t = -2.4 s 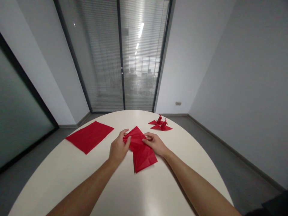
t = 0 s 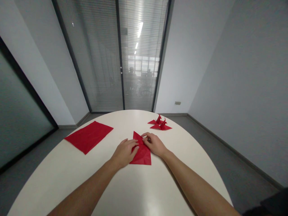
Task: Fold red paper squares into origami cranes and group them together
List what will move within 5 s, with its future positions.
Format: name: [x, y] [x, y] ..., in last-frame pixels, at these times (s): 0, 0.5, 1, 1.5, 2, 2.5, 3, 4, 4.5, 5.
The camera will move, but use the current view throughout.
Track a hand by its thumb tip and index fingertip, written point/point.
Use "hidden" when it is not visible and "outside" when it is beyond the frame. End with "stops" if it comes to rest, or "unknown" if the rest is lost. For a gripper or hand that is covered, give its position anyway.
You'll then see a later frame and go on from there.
partly folded red origami paper: [141, 150] [137, 148] [135, 146] [137, 142] [134, 140] [136, 138] [140, 149] [138, 142] [137, 141] [136, 140]
left hand: [138, 147]/[141, 146] [137, 147]/[138, 143] [138, 150]/[140, 139] [136, 142]/[138, 142] [130, 137]/[131, 137] [129, 136]/[129, 135] [125, 136]/[132, 135] [133, 147]/[138, 142] stops
right hand: [144, 139]/[141, 137] [145, 144]/[138, 141] [142, 141]/[139, 140] [139, 143]/[137, 143] [141, 139]/[140, 140] [149, 129]/[148, 130] [149, 128]/[149, 132] [144, 142]/[138, 141] [138, 153]/[135, 139] [139, 149]/[136, 144]

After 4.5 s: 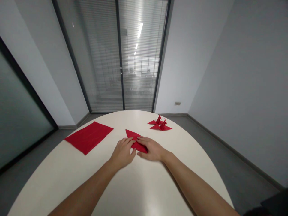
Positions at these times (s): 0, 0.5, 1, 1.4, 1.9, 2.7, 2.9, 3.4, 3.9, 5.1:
left hand: [134, 148]/[137, 142] [134, 148]/[136, 143] [133, 145]/[134, 147] [132, 145]/[134, 145] [132, 146]/[137, 144] [134, 147]/[138, 146] [135, 147]/[139, 146] [136, 148]/[140, 148] [135, 149]/[140, 142] [136, 150]/[138, 140]
right hand: [138, 154]/[135, 140] [139, 150]/[136, 145] [141, 143]/[140, 141] [145, 141]/[142, 134] [147, 141]/[141, 135] [136, 151]/[135, 139] [137, 150]/[137, 139] [138, 149]/[136, 138] [140, 147]/[140, 137] [142, 148]/[138, 142]

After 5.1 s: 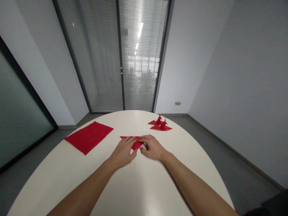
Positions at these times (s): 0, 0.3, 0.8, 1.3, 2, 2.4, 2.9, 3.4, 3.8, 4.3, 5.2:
partly folded red origami paper: [136, 143] [137, 143] [137, 143] [136, 139] [141, 135] [141, 136] [138, 138] [138, 138] [136, 140] [135, 142] [136, 144]
left hand: [136, 150]/[138, 140] [135, 147]/[136, 139] [133, 145]/[131, 137] [128, 139]/[131, 135] [134, 143]/[140, 141] [134, 145]/[141, 141] [138, 145]/[138, 135] [137, 143]/[135, 133] [136, 143]/[134, 134] [133, 140]/[133, 141] [128, 140]/[130, 135]
right hand: [142, 148]/[138, 142] [141, 146]/[140, 142] [142, 145]/[139, 139] [142, 142]/[139, 136] [142, 135]/[144, 139] [143, 135]/[147, 135] [140, 138]/[140, 134] [139, 140]/[140, 135] [138, 143]/[138, 136] [139, 143]/[137, 135] [144, 139]/[143, 139]

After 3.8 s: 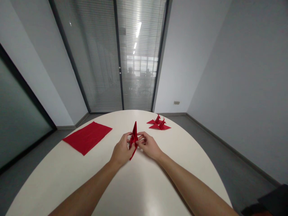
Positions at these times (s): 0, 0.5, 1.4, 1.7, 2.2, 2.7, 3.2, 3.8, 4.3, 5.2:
partly folded red origami paper: [134, 140] [133, 142] [134, 144] [135, 144] [136, 145] [137, 144] [139, 148] [137, 147] stops
left hand: [134, 143]/[133, 134] [132, 140]/[132, 141] [127, 140]/[128, 135] [125, 142]/[130, 137] [125, 146]/[134, 139] [133, 147]/[137, 144] [138, 156]/[143, 146] [135, 151]/[136, 140] [133, 151]/[137, 140] [130, 148]/[135, 138]
right hand: [137, 143]/[136, 136] [137, 143]/[135, 135] [143, 138]/[141, 138] [145, 140]/[139, 137] [144, 142]/[135, 139] [142, 141]/[136, 138] [142, 142]/[135, 138] [141, 145]/[134, 140] [140, 149]/[136, 138] [138, 153]/[133, 140]

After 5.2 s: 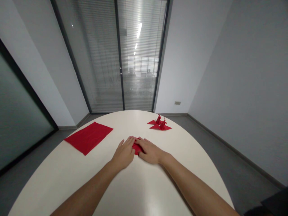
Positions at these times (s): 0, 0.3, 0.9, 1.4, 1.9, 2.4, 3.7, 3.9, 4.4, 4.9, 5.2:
partly folded red origami paper: [137, 147] [137, 144] [138, 143] [137, 140] [137, 140] [137, 140] [137, 142] [136, 142] [136, 142] [137, 146] [138, 146]
left hand: [132, 148]/[136, 138] [133, 147]/[133, 139] [133, 147]/[136, 141] [133, 147]/[136, 143] [134, 146]/[136, 141] [134, 147]/[136, 142] [130, 143]/[132, 141] [130, 144]/[132, 139] [130, 145]/[134, 144] [135, 149]/[139, 145] [135, 150]/[139, 143]
right hand: [139, 154]/[134, 140] [141, 143]/[140, 135] [144, 144]/[141, 136] [138, 147]/[139, 136] [138, 150]/[139, 137] [138, 147]/[139, 137] [143, 142]/[140, 141] [144, 142]/[140, 141] [143, 143]/[141, 145] [143, 146]/[136, 141] [143, 146]/[136, 141]

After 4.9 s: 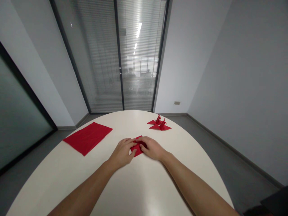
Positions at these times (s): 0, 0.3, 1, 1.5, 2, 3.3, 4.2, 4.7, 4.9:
partly folded red origami paper: [137, 146] [138, 146] [138, 146] [138, 145] [139, 141] [137, 141] [138, 143] [137, 140] [137, 140]
right hand: [142, 146]/[135, 141] [142, 146]/[135, 142] [142, 146]/[135, 141] [142, 145]/[136, 140] [143, 143]/[139, 137] [139, 143]/[139, 144] [144, 142]/[140, 138] [138, 150]/[134, 140] [139, 151]/[135, 139]

